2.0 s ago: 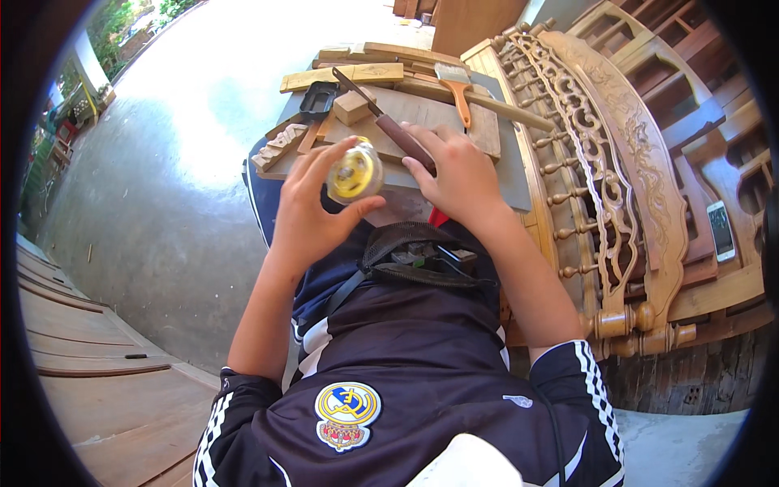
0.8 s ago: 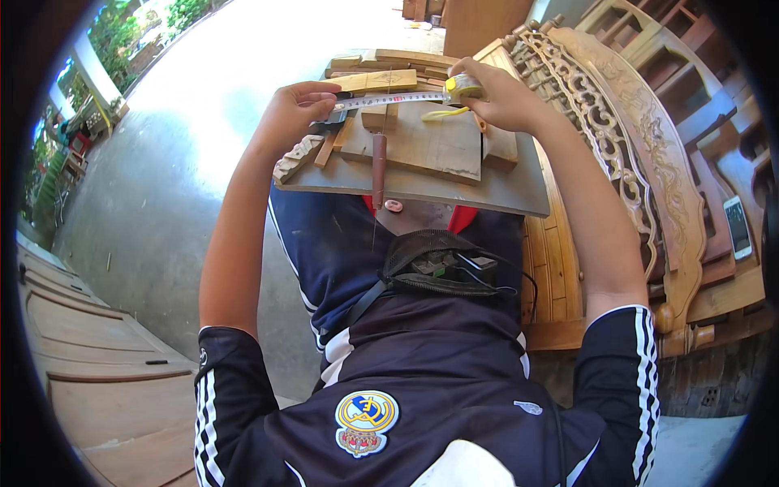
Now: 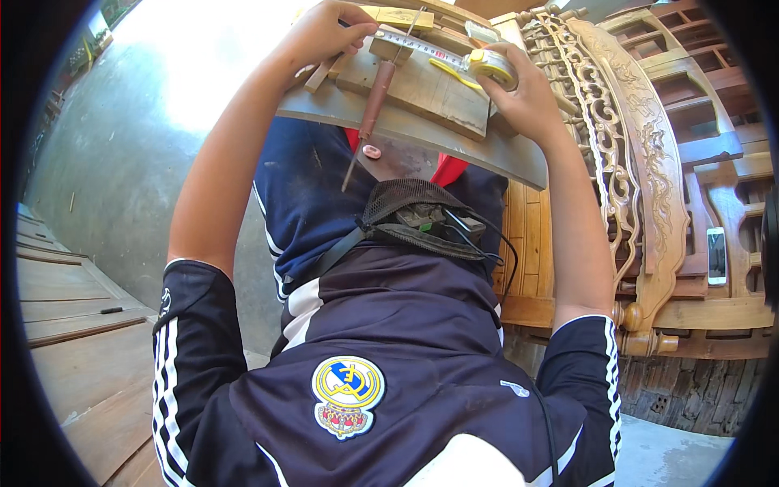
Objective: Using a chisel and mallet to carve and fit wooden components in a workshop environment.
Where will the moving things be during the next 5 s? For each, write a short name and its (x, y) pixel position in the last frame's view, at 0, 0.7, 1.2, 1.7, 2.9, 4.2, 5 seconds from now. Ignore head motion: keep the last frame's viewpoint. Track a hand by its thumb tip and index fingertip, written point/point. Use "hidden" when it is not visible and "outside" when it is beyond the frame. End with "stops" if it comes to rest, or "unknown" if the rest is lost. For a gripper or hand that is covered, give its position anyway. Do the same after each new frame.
yellow tape measure: (491, 68) (476, 59) (476, 57) (475, 64) (476, 57) (465, 50) (457, 48)
right hand: (479, 79)/(485, 51) (463, 69)/(473, 44) (464, 68)/(476, 42) (462, 75)/(477, 46) (463, 66)/(478, 42) (454, 61)/(468, 37) (445, 60)/(461, 40)

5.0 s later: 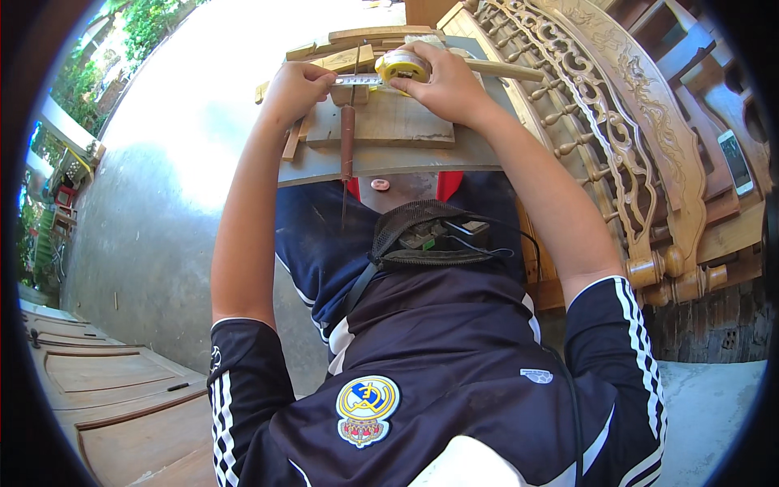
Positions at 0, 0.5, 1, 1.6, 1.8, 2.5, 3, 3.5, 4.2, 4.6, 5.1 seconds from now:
yellow tape measure: (403, 68) (407, 76) (404, 82) (414, 75) (426, 78) (475, 131) (477, 111) (469, 124) (506, 131) (512, 155) (363, 190)
small wooden block: (349, 94) (349, 94) (349, 94) (349, 94) (349, 94) (349, 94) (352, 91) (359, 91) (382, 104) (372, 94) (367, 99)
left hand: (332, 80)/(326, 82) (335, 77)/(329, 79) (336, 80)/(333, 83) (339, 63)/(335, 59) (347, 73)/(340, 67) (357, 72)/(355, 81) (340, 85)/(339, 62) (347, 104)/(355, 60) (376, 116)/(365, 71) (371, 103)/(352, 73) (372, 111)/(350, 80)
right hand: (393, 86)/(401, 60) (396, 90)/(406, 64) (394, 97)/(404, 70) (402, 87)/(413, 59) (416, 92)/(424, 63) (466, 114)/(451, 117) (454, 111)/(460, 93) (450, 127)/(457, 110) (486, 135)/(490, 116) (509, 132)/(489, 122) (375, 138)/(332, 171)

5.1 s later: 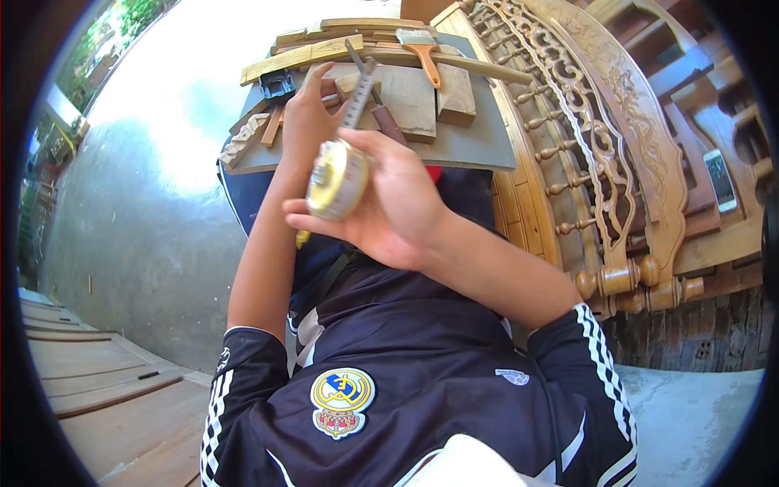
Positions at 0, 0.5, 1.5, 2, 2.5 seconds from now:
yellow tape measure: (337, 179) (253, 116) (249, 97) (253, 98) (263, 131)
left hand: (353, 101)/(334, 68) (332, 126)/(356, 99) (352, 99)/(330, 95) (349, 98)/(327, 84) (353, 100)/(340, 82)
right hand: (354, 126)/(307, 158) (291, 66)/(287, 85) (283, 59)/(272, 90) (281, 62)/(267, 81) (274, 84)/(253, 107)

